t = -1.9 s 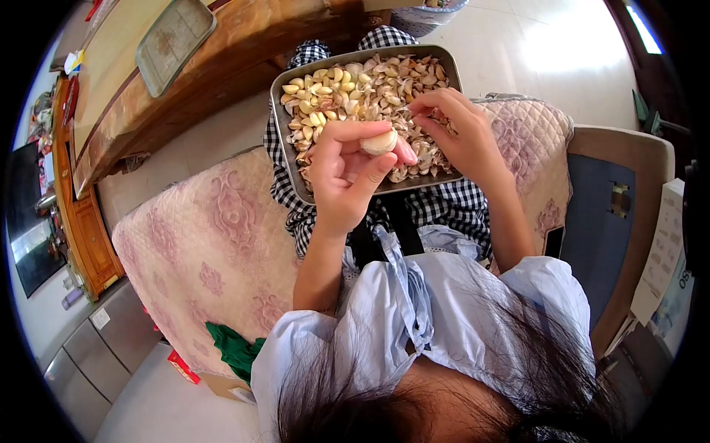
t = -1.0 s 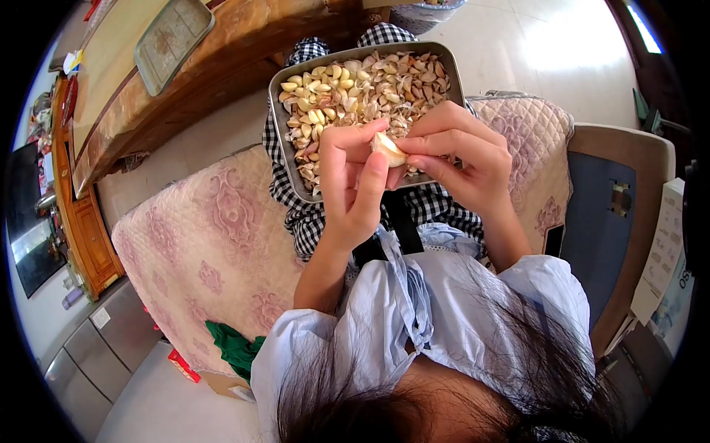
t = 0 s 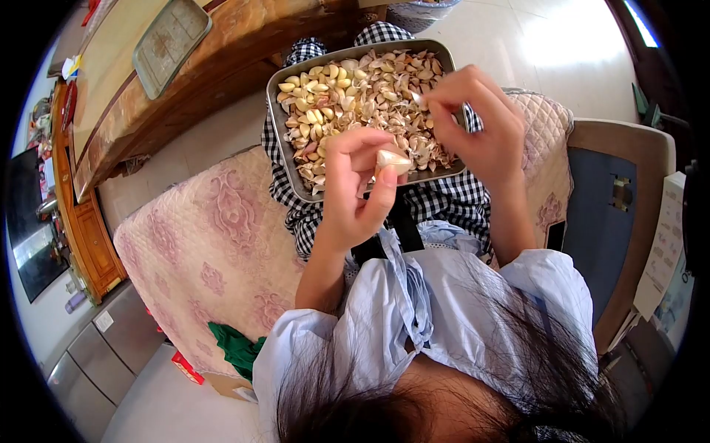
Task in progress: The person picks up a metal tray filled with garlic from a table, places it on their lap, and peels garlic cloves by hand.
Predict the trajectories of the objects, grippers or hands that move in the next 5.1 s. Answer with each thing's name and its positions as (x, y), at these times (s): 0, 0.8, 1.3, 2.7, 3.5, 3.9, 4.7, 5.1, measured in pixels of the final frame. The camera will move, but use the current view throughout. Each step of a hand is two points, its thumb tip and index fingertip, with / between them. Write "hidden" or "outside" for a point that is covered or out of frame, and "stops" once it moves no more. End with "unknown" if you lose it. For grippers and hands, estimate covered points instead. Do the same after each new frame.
garlic clove: (393, 163) (395, 156) (398, 163) (410, 140) (398, 146) (396, 148) (387, 163) (409, 181)
left hand: (391, 169)/(381, 134) (393, 161)/(391, 138) (391, 167)/(392, 143) (406, 154)/(409, 133) (396, 160)/(388, 129) (396, 161)/(383, 144) (397, 172)/(370, 150) (406, 176)/(407, 154)
right hand: (434, 108)/(441, 103) (412, 155)/(414, 135) (417, 162)/(420, 150) (407, 146)/(405, 126) (405, 150)/(411, 126) (405, 145)/(413, 130) (405, 166)/(418, 131) (425, 181)/(410, 147)

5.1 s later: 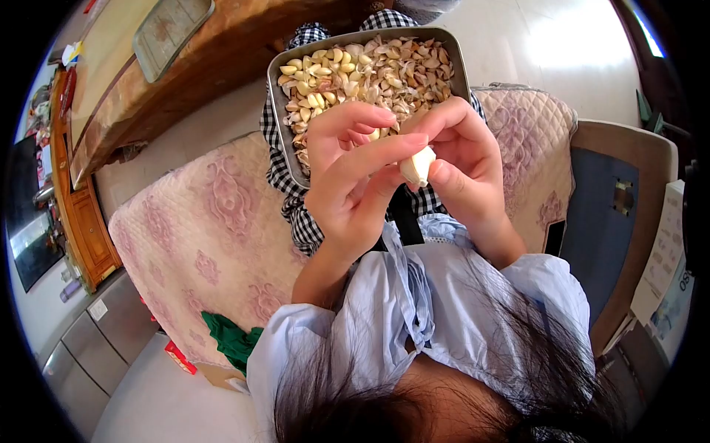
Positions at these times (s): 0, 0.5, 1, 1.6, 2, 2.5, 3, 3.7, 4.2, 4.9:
garlic clove: (417, 165) (426, 141) (429, 123) (417, 126) (420, 112) (412, 118) (408, 126) (418, 134) (427, 140) (426, 133)
left hand: (414, 160)/(417, 135) (427, 162)/(405, 134) (415, 135)/(410, 125) (400, 131)/(394, 132) (397, 123)/(396, 105) (400, 124)/(393, 108) (392, 129)/(391, 120) (402, 139)/(405, 128) (423, 147)/(407, 126) (420, 141)/(410, 134)
right hand: (435, 165)/(419, 129) (442, 135)/(431, 107) (437, 120)/(440, 104) (429, 116)/(429, 108) (441, 102)/(414, 88) (422, 115)/(412, 103) (413, 126)/(415, 116) (424, 121)/(413, 132) (449, 122)/(420, 126) (433, 132)/(421, 116)

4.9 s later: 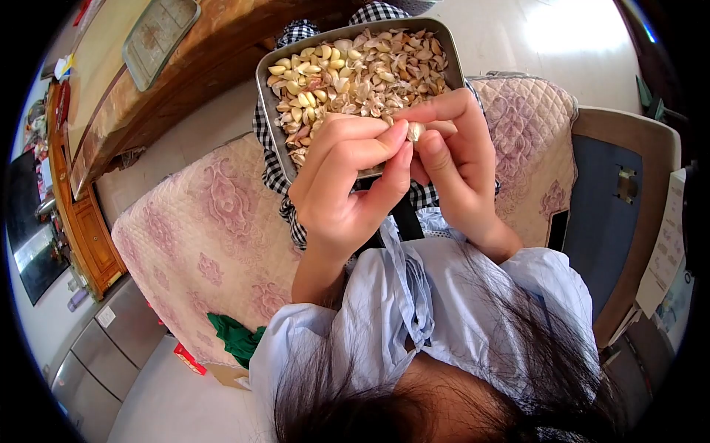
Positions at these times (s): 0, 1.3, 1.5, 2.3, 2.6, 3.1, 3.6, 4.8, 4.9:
garlic clove: (414, 132) (402, 141) (411, 132) (430, 146) (428, 137) (419, 142) (422, 151) (412, 161) (412, 159)
left hand: (408, 140)/(396, 134) (412, 153)/(396, 126) (404, 161)/(371, 122) (411, 160)/(407, 145) (406, 158)/(398, 137) (411, 150)/(397, 119) (406, 150)/(389, 119) (405, 180)/(388, 134) (406, 177)/(386, 134)
right hand: (421, 130)/(407, 113) (420, 114)/(392, 122) (437, 107)/(394, 115) (451, 140)/(430, 119) (449, 125)/(426, 118) (447, 127)/(421, 119) (404, 163)/(411, 121) (414, 178)/(444, 138) (410, 174)/(439, 144)

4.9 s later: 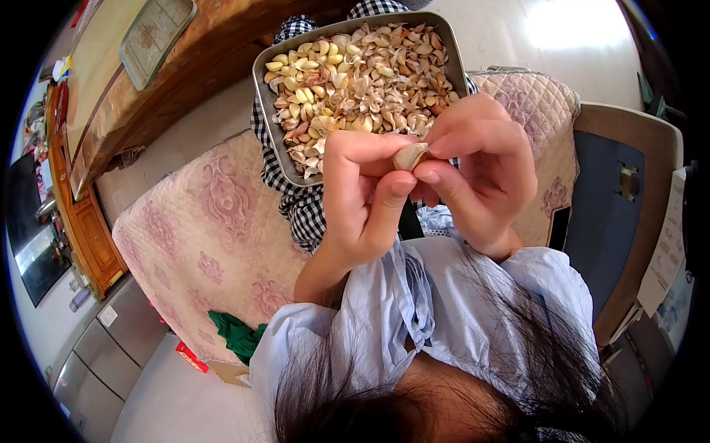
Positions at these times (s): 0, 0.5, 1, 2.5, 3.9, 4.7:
garlic clove: (410, 156) (409, 148) (414, 162) (424, 148) (408, 126) (399, 123)
left hand: (404, 175)/(384, 131) (416, 169)/(402, 138) (403, 183)/(398, 148) (431, 171)/(415, 135) (407, 145)/(379, 112) (392, 135)/(376, 120)
right hand: (409, 172)/(439, 140) (402, 156)/(423, 124) (416, 173)/(450, 136) (428, 152)/(444, 132) (395, 144)/(393, 95) (397, 133)/(397, 92)

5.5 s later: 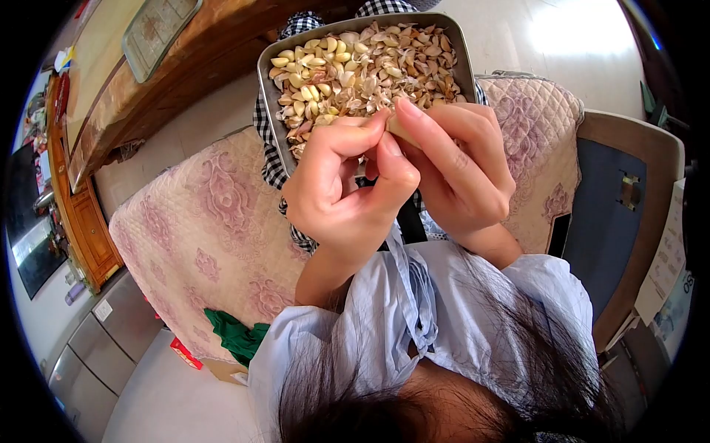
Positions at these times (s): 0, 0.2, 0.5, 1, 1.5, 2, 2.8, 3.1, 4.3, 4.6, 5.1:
garlic clove: (401, 125) (399, 127) (394, 129) (434, 141) (416, 136) (425, 116) (466, 126) (449, 131) (478, 109) (456, 136) (449, 155)
left hand: (393, 131)/(376, 120) (393, 131)/(373, 122) (392, 132)/(371, 122) (416, 144)/(409, 116) (409, 136)/(401, 131) (419, 141)/(425, 127) (376, 94)/(380, 83) (437, 146)/(418, 109) (423, 163)/(414, 159) (375, 96)/(377, 83) (426, 161)/(422, 133)
right hand: (403, 142)/(406, 104) (399, 146)/(406, 107) (396, 142)/(399, 107) (416, 156)/(407, 108) (412, 151)/(396, 115) (424, 101)/(393, 83) (506, 107)/(439, 67) (477, 119)/(425, 66) (501, 106)/(473, 74) (482, 148)/(454, 94) (472, 164)/(483, 125)

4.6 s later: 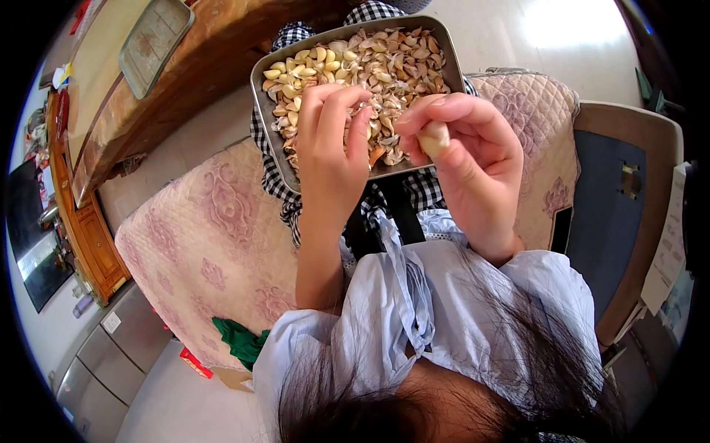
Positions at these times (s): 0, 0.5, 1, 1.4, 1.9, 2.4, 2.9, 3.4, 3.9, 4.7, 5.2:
garlic clove: (434, 138) (428, 158) (429, 156) (420, 171) (439, 193) (438, 192) (436, 191) (415, 179) (394, 168) (440, 151) (408, 157)
left hand: (362, 104)/(363, 91) (409, 164)/(398, 139) (410, 155)/(409, 138) (402, 164)/(399, 146) (437, 198)/(434, 181) (422, 206)/(424, 185) (429, 208)/(414, 183) (410, 209)/(417, 204) (398, 173)/(385, 160) (370, 102)/(369, 92) (406, 163)/(386, 150)
right hand: (460, 149)/(430, 98) (449, 165)/(462, 126) (421, 168)/(455, 145) (421, 170)/(454, 145) (444, 167)/(457, 133) (427, 172)/(430, 158) (444, 153)/(454, 124) (428, 166)/(436, 140) (403, 153)/(371, 122) (452, 161)/(442, 72) (406, 160)/(426, 151)

